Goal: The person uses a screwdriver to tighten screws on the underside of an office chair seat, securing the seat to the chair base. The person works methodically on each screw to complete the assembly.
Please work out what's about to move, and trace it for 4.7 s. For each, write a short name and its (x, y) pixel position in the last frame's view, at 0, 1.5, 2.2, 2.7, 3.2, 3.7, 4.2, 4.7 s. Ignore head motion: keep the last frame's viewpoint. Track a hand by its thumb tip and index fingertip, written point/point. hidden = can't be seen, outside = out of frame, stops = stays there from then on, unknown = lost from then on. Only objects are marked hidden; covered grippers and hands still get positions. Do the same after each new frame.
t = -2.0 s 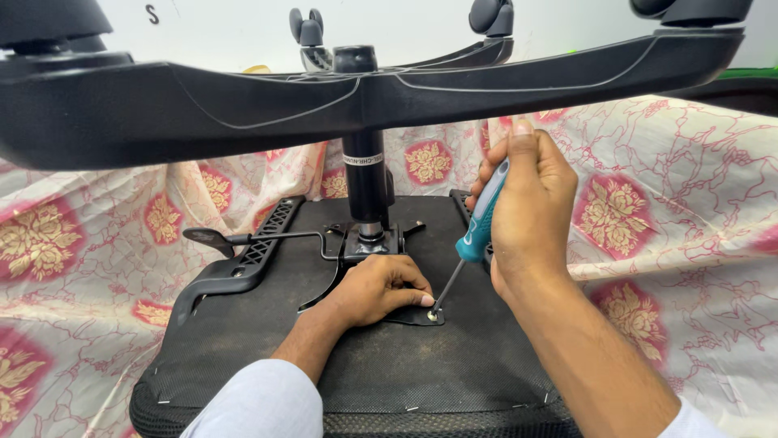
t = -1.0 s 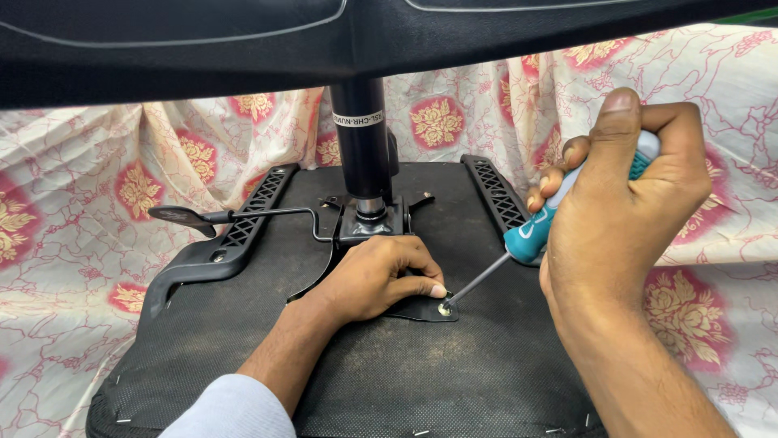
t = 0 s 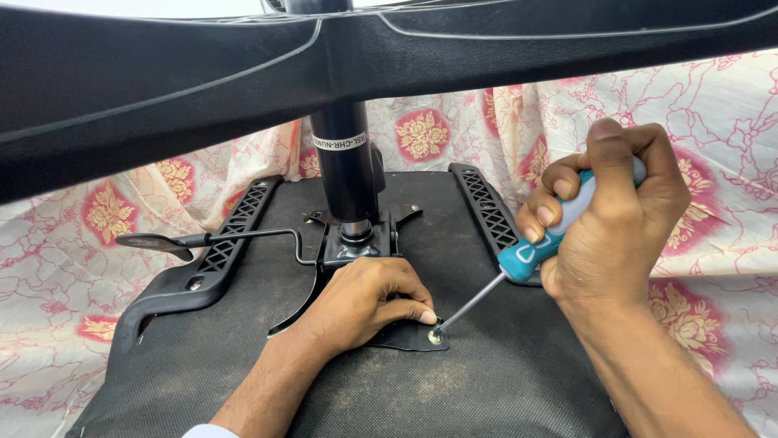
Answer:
teal and gray screwdriver: (528, 254) (539, 274) (548, 277) (546, 279) (537, 276) (550, 287) (539, 279) (524, 267)
left hand: (433, 318)/(426, 310) (442, 329)/(430, 318) (427, 344)/(435, 335) (428, 345)/(426, 340) (431, 351)/(439, 340) (429, 353)/(434, 341) (431, 354)/(437, 342) (441, 356)/(440, 343)
right hand: (600, 121)/(605, 152) (569, 224)/(613, 162) (579, 239)/(616, 168) (593, 248)/(597, 164) (572, 235)/(610, 152) (591, 246)/(610, 144) (583, 217)/(574, 151) (530, 190)/(582, 184)

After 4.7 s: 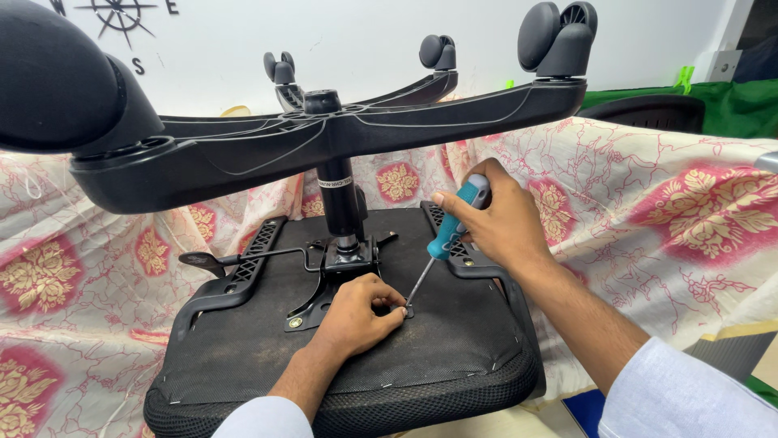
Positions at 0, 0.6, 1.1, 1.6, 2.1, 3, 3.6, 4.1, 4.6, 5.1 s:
teal and gray screwdriver: (441, 242) (457, 242) (464, 241) (463, 243) (461, 250) (478, 251) (476, 262) (489, 275) (490, 282) (477, 265)
left hand: (402, 313)/(402, 307) (390, 303)/(393, 300) (401, 299)/(403, 291) (386, 313)/(390, 304) (394, 301)/(398, 300) (400, 315)/(399, 313) (380, 316)/(338, 256) (362, 316)/(306, 295) (370, 316)/(311, 283) (403, 310)/(400, 300)
right hand: (437, 197)/(469, 194) (464, 191)/(491, 198) (467, 190)/(494, 194) (469, 196)/(496, 199) (466, 204)/(494, 209) (486, 206)/(511, 211) (497, 223)/(515, 227) (530, 250)/(545, 251) (532, 252)/(545, 254) (504, 233)/(523, 226)

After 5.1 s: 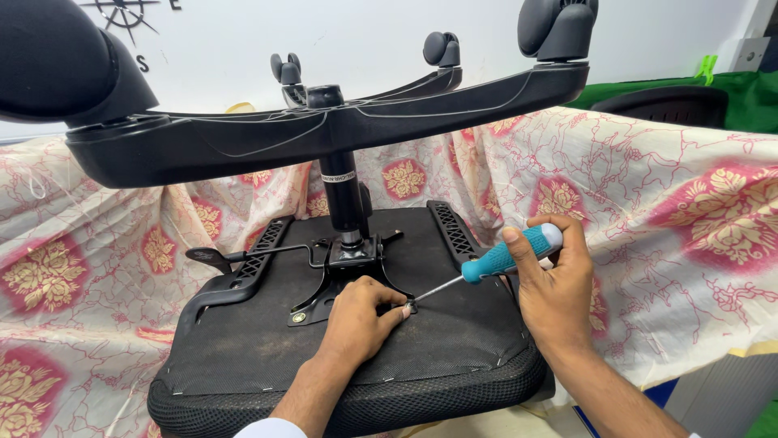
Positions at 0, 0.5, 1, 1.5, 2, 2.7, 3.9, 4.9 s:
teal and gray screwdriver: (481, 266) (469, 266) (460, 258) (450, 239) (437, 235) (429, 236) (432, 233) (443, 236)
right hand: (509, 233)/(529, 227) (491, 239)/(509, 225) (476, 229)/(488, 202) (477, 191)/(466, 172) (437, 190)/(450, 181) (425, 200)/(432, 171) (437, 195)/(432, 156) (445, 192)/(455, 170)

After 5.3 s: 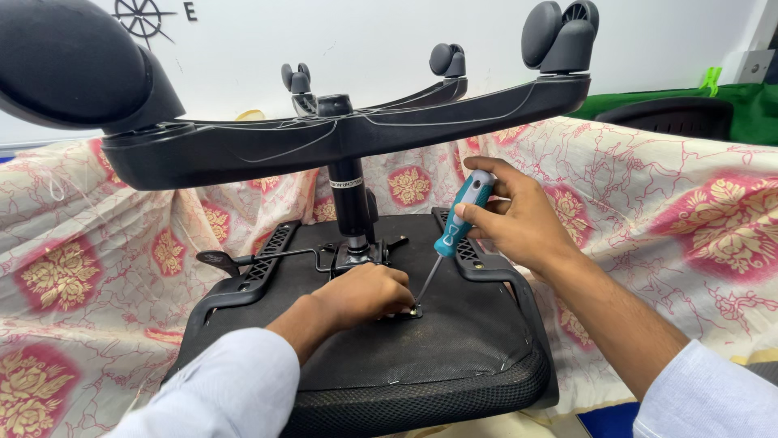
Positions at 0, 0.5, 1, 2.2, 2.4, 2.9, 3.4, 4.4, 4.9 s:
teal and gray screwdriver: (449, 241) (451, 242) (455, 243) (462, 247) (463, 247) (447, 245) (442, 235) (475, 235) (476, 241)
left hand: (398, 311)/(406, 309) (398, 308)/(390, 302) (400, 313)/(392, 304) (399, 306)/(397, 304) (406, 313)/(399, 312) (408, 326)/(399, 315) (412, 309)/(399, 311) (394, 317)/(398, 306) (398, 315)/(393, 306)
right hand: (460, 211)/(468, 164) (458, 216)/(467, 170) (464, 217)/(477, 174) (476, 220)/(489, 184) (478, 220)/(491, 180) (456, 219)/(466, 171) (448, 204)/(460, 159) (490, 204)/(504, 166) (492, 209)/(504, 173)

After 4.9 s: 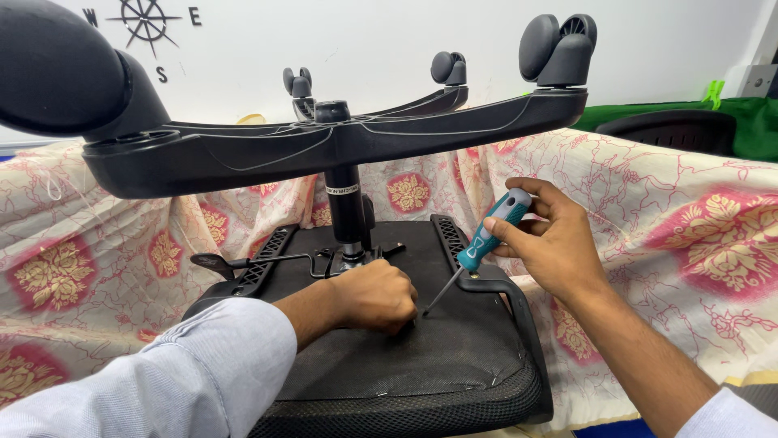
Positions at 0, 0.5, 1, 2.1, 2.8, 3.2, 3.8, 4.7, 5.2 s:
teal and gray screwdriver: (475, 252) (475, 258) (475, 257) (476, 258) (494, 258) (481, 262) (482, 267) (483, 267) (467, 259)
left hand: (396, 324)/(391, 314) (394, 322)/(394, 310) (388, 331)/(397, 319) (404, 320)/(399, 315) (390, 319)/(391, 311) (387, 327)/(388, 313) (401, 327)/(399, 315) (391, 322)/(388, 319) (400, 338)/(384, 334)
right hand: (492, 221)/(506, 184) (491, 230)/(507, 196) (494, 229)/(509, 196) (496, 232)/(510, 201) (515, 234)/(531, 203) (500, 239)/(517, 207) (501, 243)/(519, 210) (502, 246)/(522, 214) (489, 233)/(507, 201)

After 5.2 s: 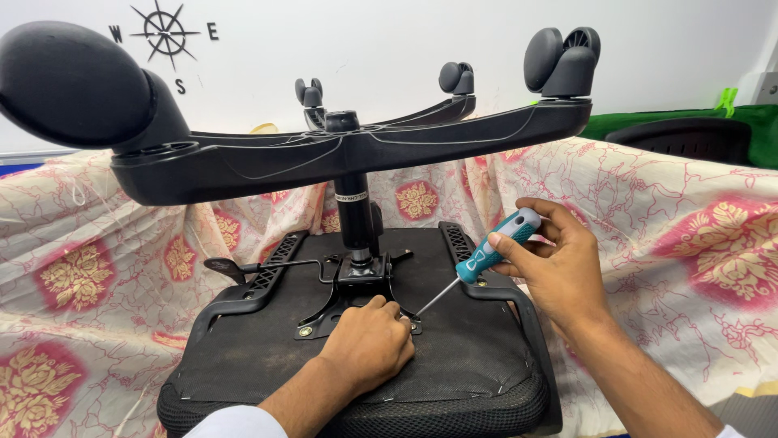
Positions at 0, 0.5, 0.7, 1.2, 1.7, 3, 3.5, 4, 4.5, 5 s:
teal and gray screwdriver: (475, 263) (473, 264) (472, 262) (463, 260) (459, 259) (417, 247) (433, 250) (424, 251) (441, 251) (433, 255)
left hand: (408, 342)/(393, 338) (438, 344)/(402, 341) (439, 344)/(401, 334) (439, 342)/(401, 323) (437, 342)/(398, 324) (432, 351)/(416, 330) (434, 351)/(413, 331) (413, 342)/(405, 313) (413, 332)/(410, 321) (408, 331)/(409, 319)
right hand: (497, 237)/(514, 207) (493, 238)/(509, 204) (489, 236)/(504, 197) (479, 233)/(495, 192) (473, 233)/(488, 188) (417, 192)/(405, 167) (432, 200)/(434, 184) (432, 205)/(421, 186) (452, 204)/(452, 179) (429, 223)/(433, 188)

